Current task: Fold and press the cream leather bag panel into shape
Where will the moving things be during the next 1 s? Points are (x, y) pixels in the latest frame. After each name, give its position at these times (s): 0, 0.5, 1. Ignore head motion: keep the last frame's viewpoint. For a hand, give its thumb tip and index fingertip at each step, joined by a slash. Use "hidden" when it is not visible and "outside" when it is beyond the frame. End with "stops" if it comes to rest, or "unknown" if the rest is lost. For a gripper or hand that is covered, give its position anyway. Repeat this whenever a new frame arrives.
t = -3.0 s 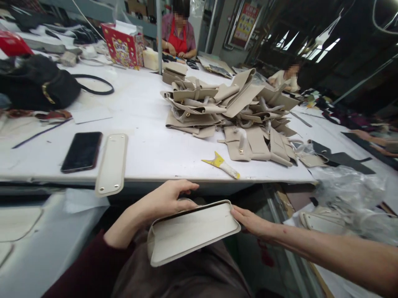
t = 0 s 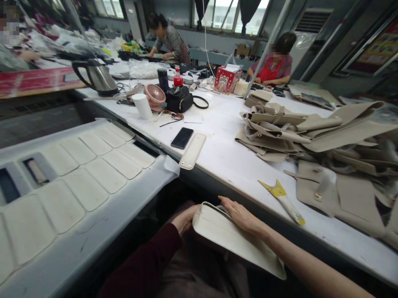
right hand: (223, 200)/(218, 198) (210, 200)/(201, 199) (215, 210)/(207, 202)

